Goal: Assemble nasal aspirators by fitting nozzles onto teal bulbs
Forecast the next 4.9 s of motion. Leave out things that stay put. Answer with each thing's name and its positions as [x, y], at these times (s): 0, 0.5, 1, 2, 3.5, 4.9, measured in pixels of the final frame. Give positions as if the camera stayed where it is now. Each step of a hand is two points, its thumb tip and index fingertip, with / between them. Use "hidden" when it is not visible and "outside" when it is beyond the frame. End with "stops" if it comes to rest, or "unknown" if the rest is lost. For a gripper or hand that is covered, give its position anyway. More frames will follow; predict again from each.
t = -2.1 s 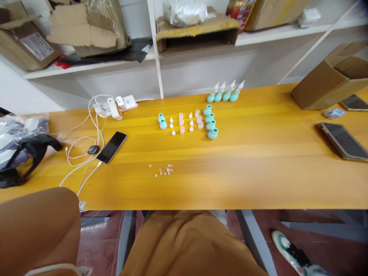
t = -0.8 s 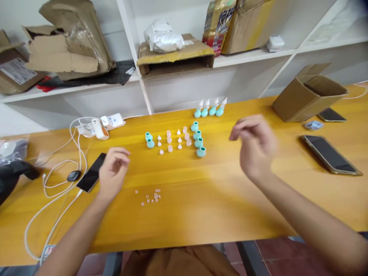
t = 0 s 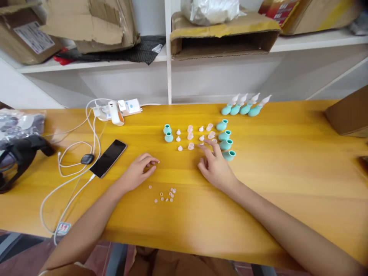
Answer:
white pointed nozzle tip: [201, 146] [200, 148] [198, 153] hidden [181, 168] [185, 162]
left hand: [155, 166]/[159, 164] [158, 163]/[159, 161] [158, 170]/[158, 171] [163, 171]/[164, 170] [178, 172]/[176, 171] [182, 185]/[180, 184]
right hand: [202, 159]/[197, 147] [203, 157]/[197, 148] [201, 160]/[198, 154] [193, 165]/[202, 166] [179, 159]/[177, 164] [184, 151]/[182, 156]

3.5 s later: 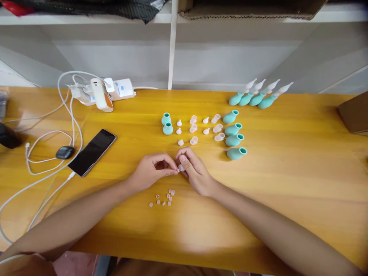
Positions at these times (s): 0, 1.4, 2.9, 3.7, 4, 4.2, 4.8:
white pointed nozzle tip: [182, 167] [188, 159] [181, 168] stops
left hand: [179, 172]/[176, 170] [182, 186]/[180, 184] [178, 171]/[179, 169] [177, 173]/[178, 174] [176, 172]/[178, 172] stops
right hand: [180, 156]/[177, 162] [187, 147]/[183, 152] [181, 158]/[177, 162] stops

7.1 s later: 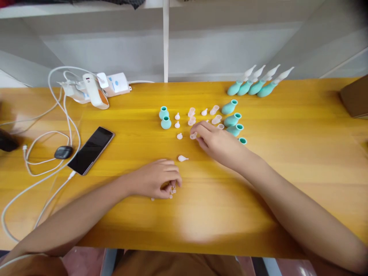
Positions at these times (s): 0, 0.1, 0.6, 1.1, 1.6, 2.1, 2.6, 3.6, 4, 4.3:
clear plastic connector: [193, 136] [194, 136] [186, 149] [177, 161] [177, 162] [177, 163] [177, 162] [178, 167] stops
small translucent valve cap: hidden hidden [169, 161] [169, 159] [172, 164] [172, 165] [173, 163] [174, 169] stops
left hand: [169, 187]/[178, 189] [171, 186]/[179, 189] [169, 164]/[171, 162] [173, 165]/[164, 159] [175, 171]/[168, 163] [175, 170]/[165, 166] [175, 169]/[163, 167] [178, 175]/[165, 168] stops
right hand: [201, 138]/[192, 135] [200, 138]/[193, 136] [182, 155]/[187, 146] [174, 170]/[179, 159] [174, 170]/[177, 162] [174, 170]/[177, 162] [174, 170]/[178, 162] [174, 176]/[178, 165] stops

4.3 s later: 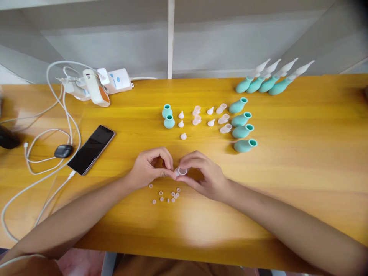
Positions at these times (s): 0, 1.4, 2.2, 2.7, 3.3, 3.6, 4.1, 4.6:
clear plastic connector: [181, 171] [172, 163] [172, 160] [173, 161] [175, 161] stops
small translucent valve cap: [177, 172] hidden [171, 159] [174, 160] [176, 160] stops
left hand: [180, 179]/[167, 171] [171, 169]/[170, 163] [169, 164]/[169, 162] [171, 166]/[172, 163] [176, 166]/[174, 164] [176, 167]/[172, 167] [176, 169]/[173, 168] [177, 169]/[174, 168]
right hand: [177, 181]/[181, 170] [191, 156]/[192, 152] [185, 163]/[183, 159] [186, 164]/[182, 158] [187, 165]/[185, 160] [187, 165]/[185, 161] [187, 166]/[185, 163] [189, 165]/[187, 161]

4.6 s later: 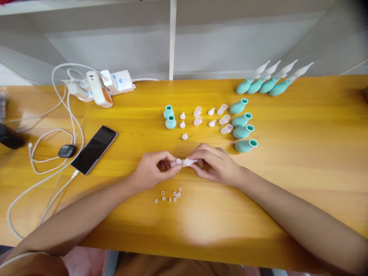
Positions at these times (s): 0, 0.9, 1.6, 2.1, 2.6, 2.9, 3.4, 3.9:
white pointed nozzle tip: [189, 163] [188, 162] [187, 166] [176, 159] [177, 162] [171, 162] stops
clear plastic connector: [178, 163] [178, 163] [179, 166] [168, 156] [171, 159] [177, 160] [179, 158] [182, 163]
teal bulb: [244, 146] [244, 146] [244, 146] [244, 146] [237, 148] [233, 149] [208, 163] [197, 164]
left hand: [179, 169]/[176, 168] [181, 168]/[178, 165] [182, 173]/[177, 168] [174, 161]/[172, 157] [175, 164]/[175, 160] [177, 164]/[175, 161] [179, 164]/[175, 157] [181, 166]/[176, 163]
right hand: [191, 164]/[189, 161] [191, 166]/[187, 161] [191, 170]/[186, 165] [225, 145]/[222, 145] unknown

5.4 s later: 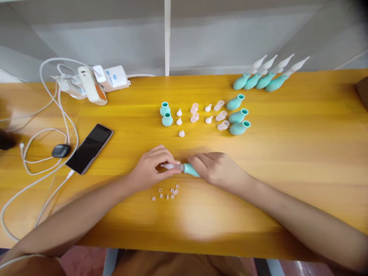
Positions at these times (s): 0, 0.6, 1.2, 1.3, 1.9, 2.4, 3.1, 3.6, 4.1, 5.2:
white pointed nozzle tip: [168, 166] [172, 170] [173, 172] [173, 171] [171, 169] [185, 144] [339, 63] [314, 56] [314, 61] [314, 61]
clear plastic connector: [180, 167] [181, 170] [181, 172] [182, 173] [180, 169] [193, 151] [325, 69] [305, 65] [303, 69] [303, 69]
teal bulb: [192, 170] [193, 173] [193, 175] [193, 175] [194, 173] [203, 159] [301, 81] [289, 77] [288, 80] [288, 80]
left hand: [181, 171]/[179, 167] [182, 175]/[182, 172] [182, 178]/[183, 174] [182, 178]/[184, 176] [182, 176]/[180, 168] [163, 155]/[169, 148] [160, 147]/[168, 153] [160, 147]/[168, 154] [163, 147]/[169, 155] [167, 152]/[170, 158]
right hand: [194, 162]/[198, 168] [191, 167]/[197, 171] [187, 173]/[193, 171] [185, 178]/[190, 170] [182, 187]/[188, 172] [198, 178]/[196, 158] [290, 89]/[299, 76] [284, 88]/[287, 80] [314, 92]/[323, 84] [192, 143]/[183, 137]

